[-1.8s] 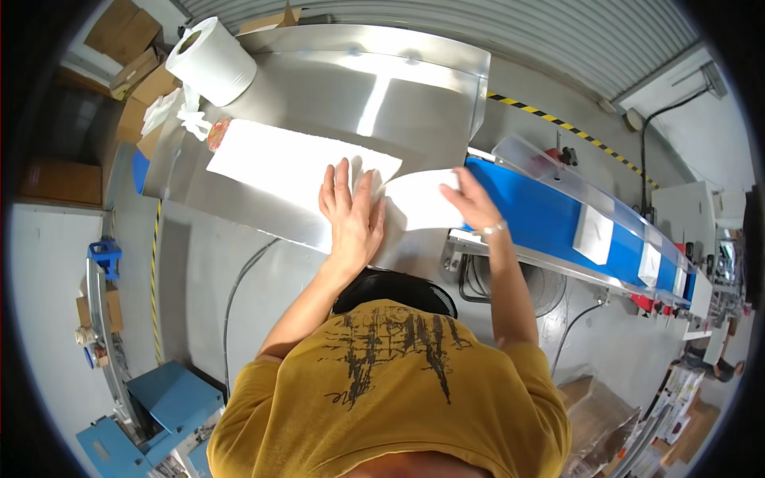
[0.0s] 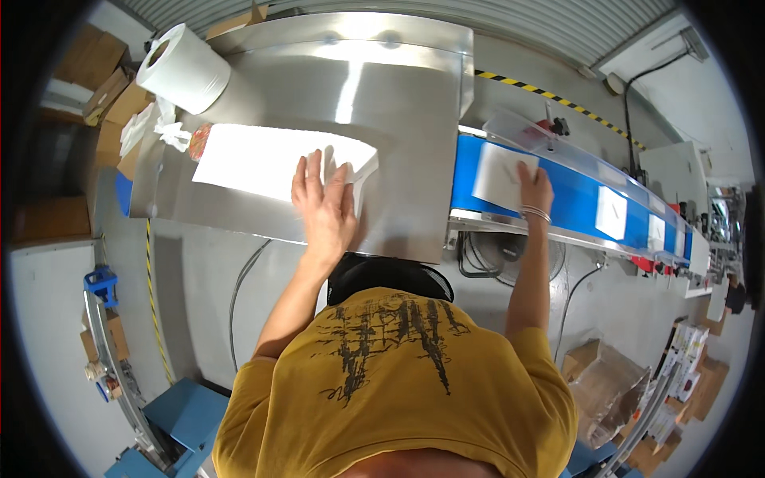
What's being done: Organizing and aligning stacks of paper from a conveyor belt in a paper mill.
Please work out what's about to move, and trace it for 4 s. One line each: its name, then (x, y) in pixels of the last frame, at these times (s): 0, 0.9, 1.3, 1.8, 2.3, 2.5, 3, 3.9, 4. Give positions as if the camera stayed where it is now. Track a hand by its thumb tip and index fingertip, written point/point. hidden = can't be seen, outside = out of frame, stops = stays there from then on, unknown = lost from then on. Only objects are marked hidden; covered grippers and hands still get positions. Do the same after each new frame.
long stack of white folded paper: (282, 163) (274, 158) (266, 158) (265, 158) (265, 157) (261, 156) stops
small white paper bundle: (504, 177) (613, 215) (613, 215) (613, 215) hidden hidden hidden hidden hidden
small white paper bundle: hidden (528, 185) (614, 216) (614, 216) (614, 216) (614, 216) hidden hidden hidden
small white paper bundle: hidden hidden (377, 178) (596, 209) (596, 209) (596, 209) (596, 209) hidden hidden
small white paper bundle: hidden hidden hidden hidden (486, 173) (526, 183) (646, 228) stops
small white paper bundle: hidden hidden hidden hidden hidden hidden (420, 173) (596, 205) (596, 205)
small white paper bundle: hidden hidden hidden hidden hidden hidden hidden (491, 167) (507, 172)
left hand: (344, 189)/(346, 167) (338, 193)/(344, 170) (328, 186)/(327, 163) (326, 195)/(334, 174) (318, 185)/(317, 162) (320, 188)/(323, 168) (304, 184)/(299, 160) (297, 186)/(297, 163) (298, 186)/(301, 165)
right hand: (515, 168)/(527, 169) (494, 165)/(518, 147) (415, 165)/(416, 160) (416, 180)/(420, 142) (492, 172)/(503, 164) (493, 162)/(516, 150) (444, 170)/(452, 151) (495, 170)/(507, 164) (504, 166)/(520, 158)

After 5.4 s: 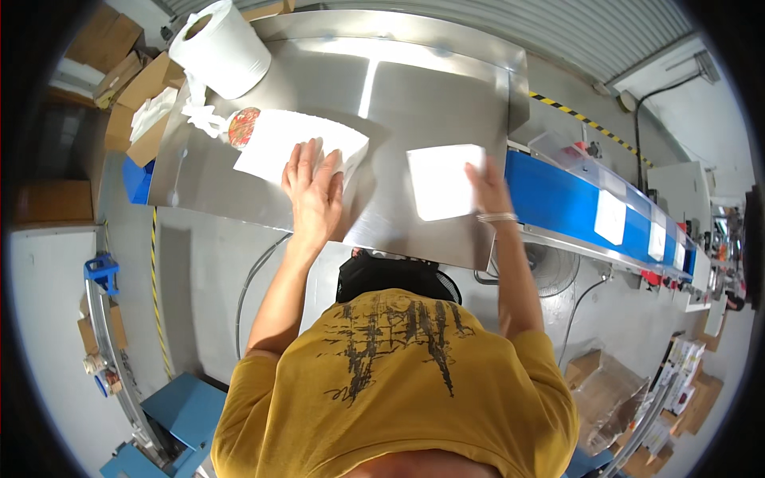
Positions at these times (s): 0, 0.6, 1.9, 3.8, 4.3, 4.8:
long stack of white folded paper: (301, 146) (299, 145) (293, 144) (294, 136) stops
small white paper bundle: (446, 182) (587, 212) hidden hidden hidden hidden
small white paper bundle: hidden hidden hidden (516, 178) (614, 189) (614, 189)
small white paper bundle: hidden hidden hidden hidden (270, 108) (529, 182)
left hand: (336, 179)/(337, 154) (337, 182)/(346, 164) (308, 166)/(308, 143) (291, 161)/(294, 140) (302, 161)/(305, 144) (286, 156)/(289, 137)
right hand: (467, 166)/(466, 161) (378, 171)/(374, 141) (501, 186)/(497, 164) (526, 190)/(525, 171) (336, 154)/(331, 124) (540, 190)/(548, 178)

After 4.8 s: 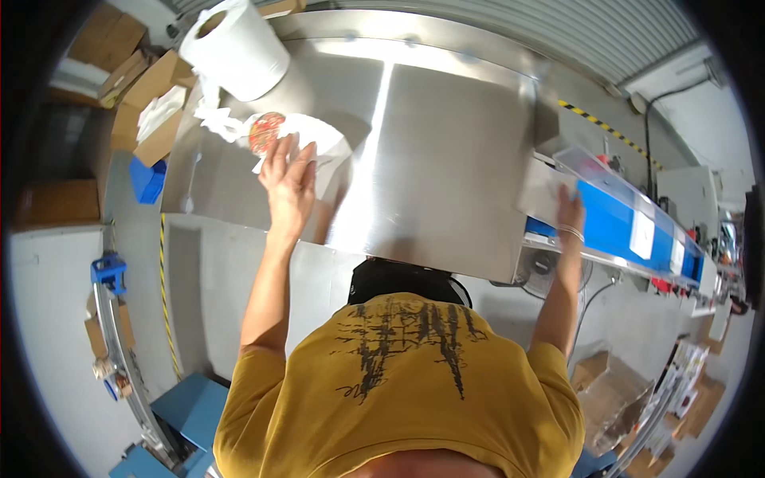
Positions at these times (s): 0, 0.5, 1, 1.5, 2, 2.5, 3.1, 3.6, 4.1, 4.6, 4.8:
long stack of white folded paper: (311, 146) (309, 138) (304, 145) (307, 138) (331, 156) (466, 188) (454, 180) (436, 177) (509, 214) (608, 218) (620, 223)
small white paper bundle: (549, 191) (619, 219) (619, 219) (619, 219) hidden hidden hidden hidden hidden hidden hidden
small white paper bundle: hidden (336, 150) (544, 187) (596, 210) (596, 210) hidden hidden hidden hidden hidden hidden
small white paper bundle: hidden hidden hidden hidden (492, 184) (585, 206) (648, 234) (648, 234) hidden hidden hidden
small white paper bundle: hidden hidden hidden hidden hidden hidden (465, 191) (583, 205) (661, 244) stops
left hand: (307, 168)/(311, 148) (319, 171)/(318, 151) (302, 161)/(303, 142) (309, 167)/(306, 148) (324, 166)/(313, 150) (452, 203)/(456, 180) (450, 208)/(465, 192) (428, 189)/(432, 164) (510, 216)/(513, 198) (498, 230)/(498, 214) (479, 228)/(480, 217)
right hand: (556, 197)/(564, 184) (351, 158)/(347, 130) (561, 196)/(572, 186) (346, 157)/(341, 129) (498, 171)/(498, 175) (581, 194)/(599, 193) (475, 204)/(477, 176) (603, 204)/(610, 206) (518, 224)/(521, 196) (623, 206)/(627, 209) (625, 241)/(640, 247)

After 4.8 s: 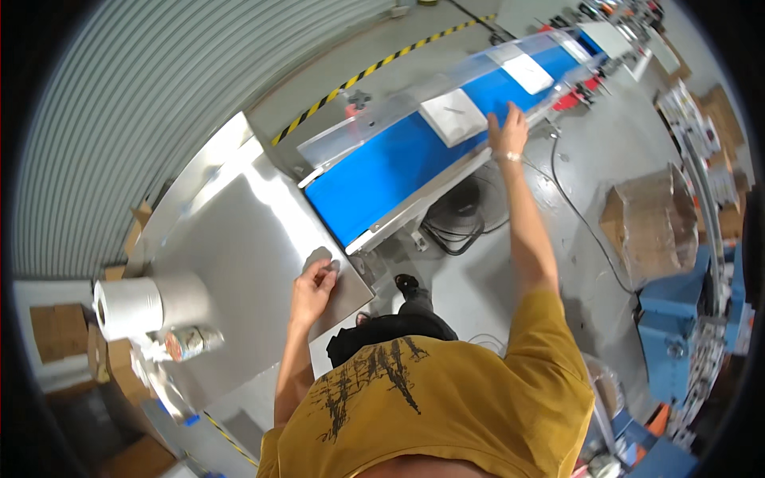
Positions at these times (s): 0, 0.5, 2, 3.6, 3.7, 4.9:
left hand: (331, 273)/(328, 263) (340, 256)/(335, 239) (550, 442)/(555, 437) (559, 469)/(577, 452) (559, 470)/(578, 453) (576, 467)/(581, 443)
right hand: (486, 119)/(505, 105) (412, 334)/(418, 330) outside/(491, 477) outside outside outside/(586, 477)

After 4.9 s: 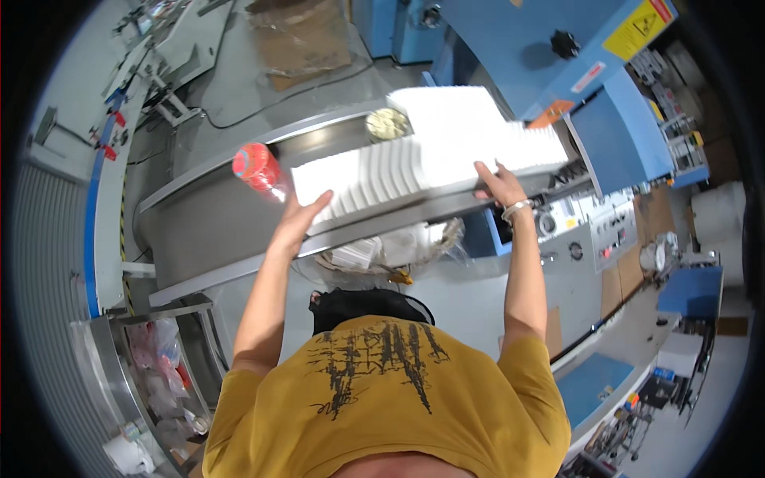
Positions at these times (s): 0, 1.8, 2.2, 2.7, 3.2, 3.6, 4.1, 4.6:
long ridged stack of white folded paper: (392, 174) (299, 197) (278, 198) (281, 199) (285, 200) (245, 225) (204, 224) (102, 338)
red can: (262, 171) (255, 166) (294, 133) (447, 159) (453, 169) stops
left hand: (329, 196)/(313, 181) (244, 224)/(233, 217) (228, 219)/(217, 213) unknown
right hand: (476, 164)/(495, 165) (250, 186)/(269, 152) (285, 153)/(303, 99) (441, 162)/(462, 140) (360, 157)/(386, 151) (337, 167)/(345, 176) (261, 208)/(280, 179) (103, 300)/(101, 272)

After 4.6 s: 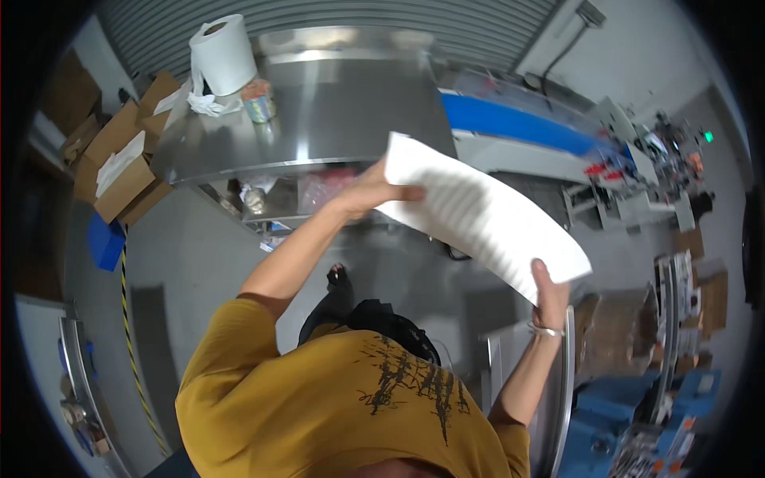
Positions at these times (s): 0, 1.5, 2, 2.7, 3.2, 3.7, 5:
long ridged stack of white folded paper: (480, 217) (360, 90) (375, 90) (375, 85) (375, 80) (350, 91) (374, 87)
small white paper bundle: hidden hidden hidden hidden (442, 97) (411, 99) (494, 118)
left hand: (424, 197)/(419, 156) (433, 144)/(414, 150) (445, 137)/(437, 111) (416, 122)/(416, 105) (418, 129)/(423, 117) (385, 109)/(391, 99) (398, 121)/(400, 101)
right hand: (534, 262)/(551, 243) (309, 80)/(292, 62) (423, 132)/(415, 108) (424, 135)/(417, 106) (427, 132)/(420, 113) (384, 120)/(379, 105) (496, 123)/(505, 122)

